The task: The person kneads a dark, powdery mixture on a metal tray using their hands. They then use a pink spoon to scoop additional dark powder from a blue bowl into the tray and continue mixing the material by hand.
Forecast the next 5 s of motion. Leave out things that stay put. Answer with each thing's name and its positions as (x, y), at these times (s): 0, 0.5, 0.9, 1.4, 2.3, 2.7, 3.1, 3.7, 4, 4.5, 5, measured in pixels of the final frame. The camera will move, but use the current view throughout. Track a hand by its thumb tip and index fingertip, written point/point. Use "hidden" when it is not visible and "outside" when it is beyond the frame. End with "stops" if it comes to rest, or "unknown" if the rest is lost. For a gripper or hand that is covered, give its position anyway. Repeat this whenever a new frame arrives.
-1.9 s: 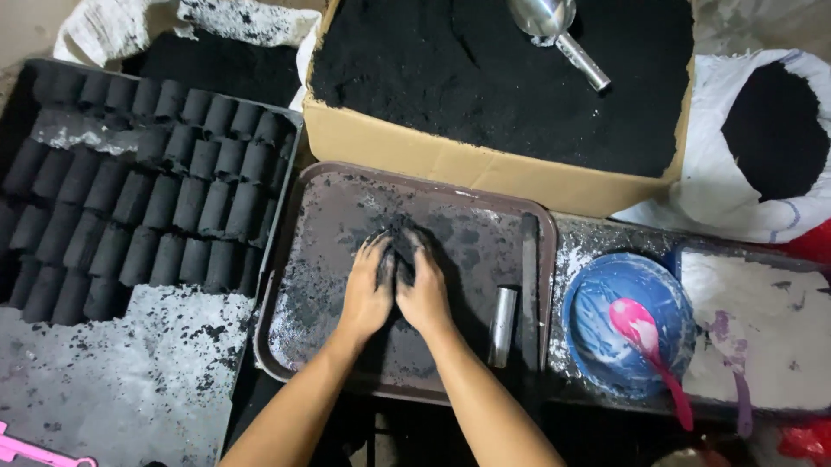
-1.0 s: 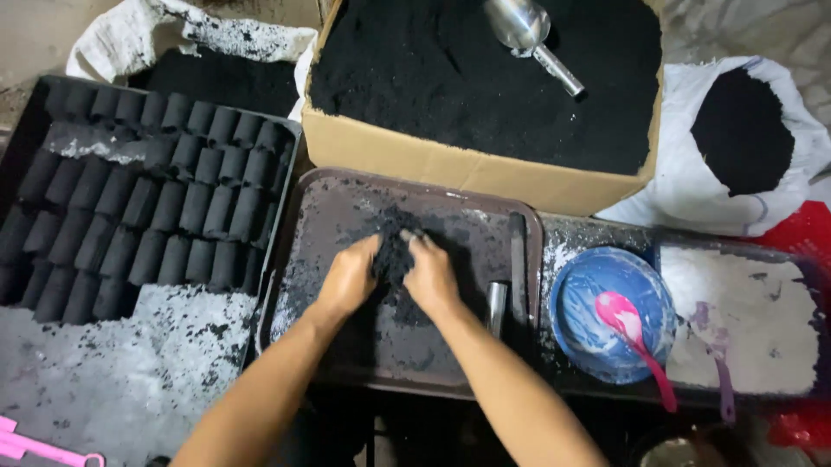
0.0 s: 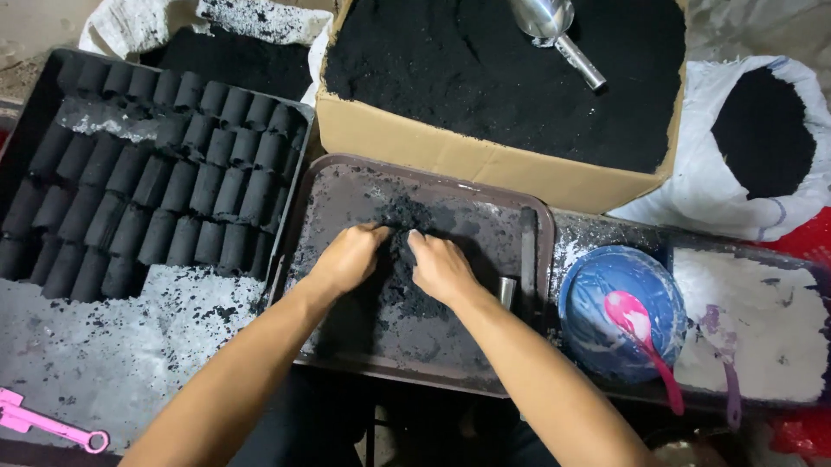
blue plastic bowl: (622, 314) (622, 314) (622, 314) (622, 314) (622, 314) (622, 314) (622, 314) (622, 314) (622, 314) (629, 317) (561, 242)
pink plastic spoon: (641, 337) (641, 337) (641, 337) (641, 337) (641, 337) (641, 337) (641, 337) (641, 337) (640, 329) (653, 333) (563, 240)
mound of dark powdery mixture: (401, 257) (395, 252) (383, 258) (396, 243) (400, 243) (397, 267) (394, 258) (392, 266) stops
left hand: (365, 252)/(385, 235) (373, 276)/(375, 226) (365, 256)/(351, 222) (389, 256)/(370, 223) (407, 265)/(372, 224) (414, 303)/(373, 236) (406, 316)/(380, 241) (467, 290)/(479, 265) (552, 288)/(550, 281) (591, 308)/(581, 295) (488, 262)/(487, 247)
right hand: (422, 266)/(412, 240) (417, 264)/(398, 230) (385, 262)/(382, 231) (408, 262)/(413, 226) (413, 273)/(424, 241) (395, 252)/(383, 233) (426, 295)/(428, 273) (582, 359)/(582, 329) (671, 396)/(681, 373) (690, 398)/(707, 372) (629, 321)/(636, 288)

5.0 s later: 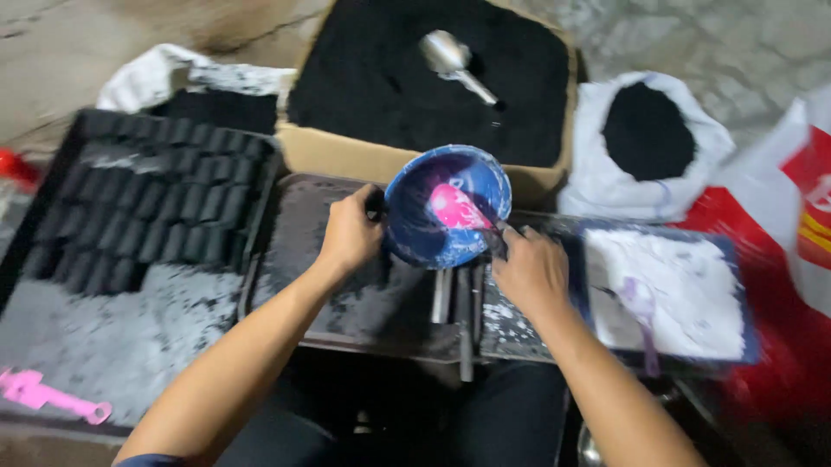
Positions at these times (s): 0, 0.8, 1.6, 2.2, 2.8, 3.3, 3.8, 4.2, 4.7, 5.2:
blue plastic bowl: (448, 206) (309, 181) (292, 153) (296, 147) (285, 125) (293, 118) (271, 106) (267, 94) (283, 91) (287, 98)
pink plastic spoon: (470, 217) (338, 218) (371, 159) (339, 168) (371, 133) (350, 154) (341, 144) (372, 138) (382, 139) (347, 134)
left hand: (384, 216)/(385, 207) (238, 227)/(237, 206) (217, 215)/(214, 183) (208, 208)/(204, 166) (203, 196)/(197, 163) (203, 184)/(192, 153) (175, 170)/(156, 138) (166, 178)/(148, 143) (177, 178)/(163, 145) (185, 180)/(173, 151)
right hand: (499, 258)/(506, 235) (346, 267)/(339, 228) (382, 206)/(372, 179) (361, 217)/(343, 186) (385, 183)/(377, 167) (362, 210)/(356, 180) (375, 194)/(354, 166) (386, 198)/(393, 184) (375, 196)/(389, 195) (370, 181)/(361, 161)

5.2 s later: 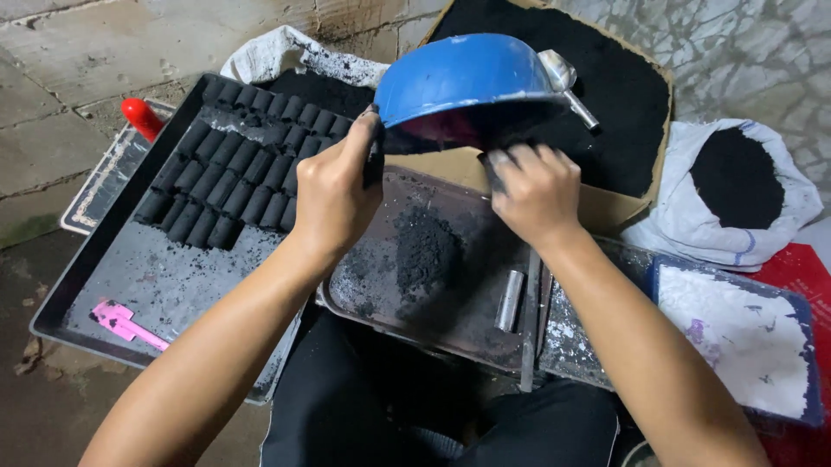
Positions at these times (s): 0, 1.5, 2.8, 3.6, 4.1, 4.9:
blue plastic bowl: (470, 93) (498, 95) (482, 121) (485, 130) (483, 127) (468, 138)
pink plastic spoon: (465, 134) (529, 113) (475, 157) (477, 187) (484, 209) (471, 222)
left hand: (365, 153)/(376, 126) (385, 172)/(397, 135) (377, 165)/(384, 137) (378, 168)/(385, 143) (378, 173)/(385, 147) (379, 175)/(387, 152)
right hand: (498, 181)/(496, 160) (553, 197)/(563, 182) (517, 221)/(522, 203) (532, 235)/(532, 222) (543, 259)/(536, 236) (535, 264)/(531, 251)

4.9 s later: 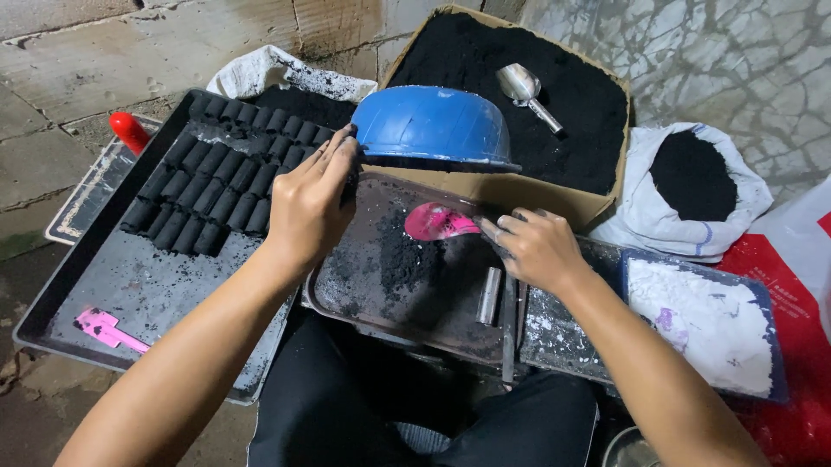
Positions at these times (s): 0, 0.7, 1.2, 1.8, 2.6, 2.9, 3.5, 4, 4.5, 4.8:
blue plastic bowl: (432, 128) (417, 175) (473, 230) (573, 267) (585, 274) stops
pink plastic spoon: (451, 224) (466, 205) (503, 249) (612, 291) stops
mound of dark powdery mixture: (410, 259) (410, 259) (410, 259) (410, 259) (410, 259) (407, 253) (409, 252) (409, 247) (410, 239) (411, 239)
left hand: (355, 164)/(361, 141) (345, 202)/(344, 177) (418, 250)/(415, 241) (528, 267)/(524, 266) (453, 256)/(451, 246) (399, 295)/(385, 229) (385, 261)/(404, 230) (393, 246)/(402, 217) (398, 253)/(410, 210) (394, 259)/(409, 234)
right hand: (506, 253)/(501, 240) (506, 246)/(504, 238) (550, 242)/(545, 206) (699, 328)/(708, 307) (503, 284)/(499, 270) (420, 266)/(417, 221) (435, 255)/(412, 233) (434, 237)/(422, 227) (413, 259)/(421, 240) (421, 251)/(418, 237)

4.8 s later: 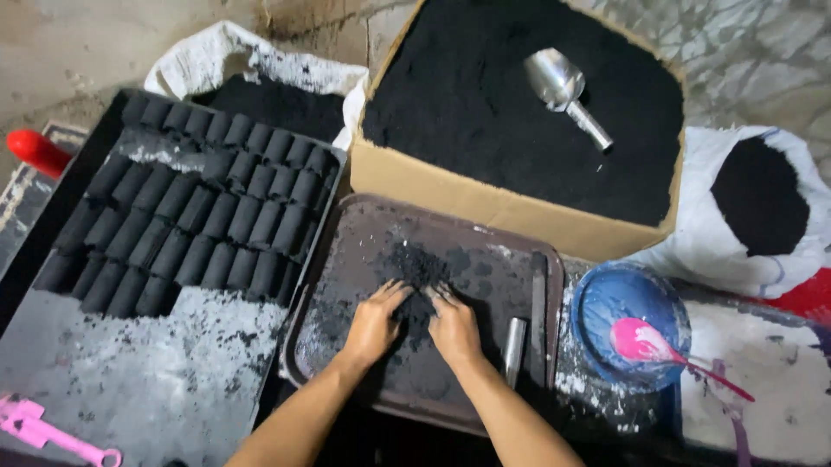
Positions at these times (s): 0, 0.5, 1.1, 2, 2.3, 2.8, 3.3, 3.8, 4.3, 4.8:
mound of dark powdery mixture: (415, 285) (414, 296) (408, 291) (408, 306) (415, 306) stops
left hand: (395, 320)/(413, 289) (393, 322)/(404, 273) (413, 318)/(385, 251) (419, 323)/(360, 278) (422, 327)/(371, 271) (430, 343)/(397, 268) (402, 313)/(418, 275) (393, 288)/(407, 277) (395, 322)/(408, 282) (403, 311)/(414, 282)
right hand: (429, 311)/(425, 292) (438, 305)/(426, 293) (418, 272)/(405, 256) (422, 286)/(399, 247) (427, 275)/(410, 236) (441, 310)/(421, 273) (449, 302)/(429, 289) (440, 302)/(429, 282) (440, 327)/(437, 306) (440, 340)/(423, 306)

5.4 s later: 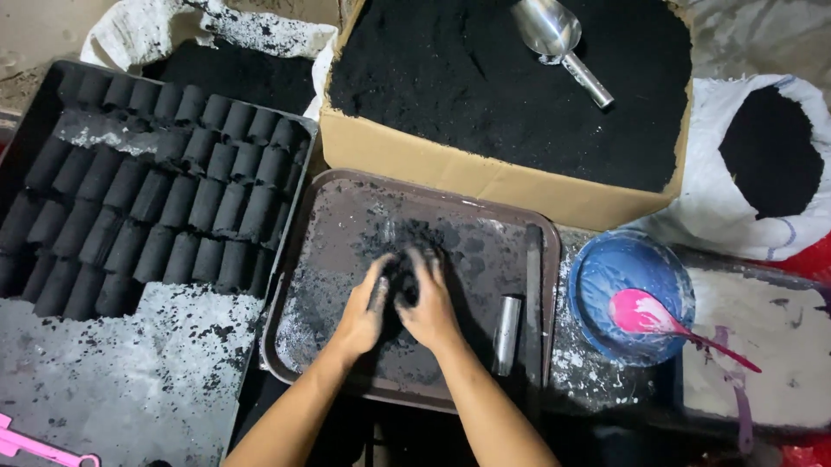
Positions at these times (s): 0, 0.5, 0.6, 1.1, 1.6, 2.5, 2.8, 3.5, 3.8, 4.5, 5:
mound of dark powdery mixture: (401, 266) (396, 264) (396, 263) (391, 263) (392, 279) (404, 290) (407, 280) (411, 280) (409, 289) (402, 283) (398, 281)
left hand: (381, 276)/(397, 254) (378, 268)/(381, 247) (376, 266)/(384, 251) (373, 295)/(362, 260) (366, 262)/(359, 231) (380, 298)/(400, 254) (375, 274)/(393, 247) (378, 283)/(371, 278) (371, 281)/(395, 250) (393, 303)/(392, 245) (423, 315)/(384, 238)
right hand: (394, 298)/(410, 246) (411, 305)/(409, 269) (411, 294)/(407, 259) (399, 298)/(412, 242) (413, 274)/(400, 245) (428, 297)/(413, 269) (432, 278)/(420, 239) (438, 288)/(437, 263) (436, 305)/(434, 267) (421, 299)/(408, 262) (407, 287)/(404, 250)

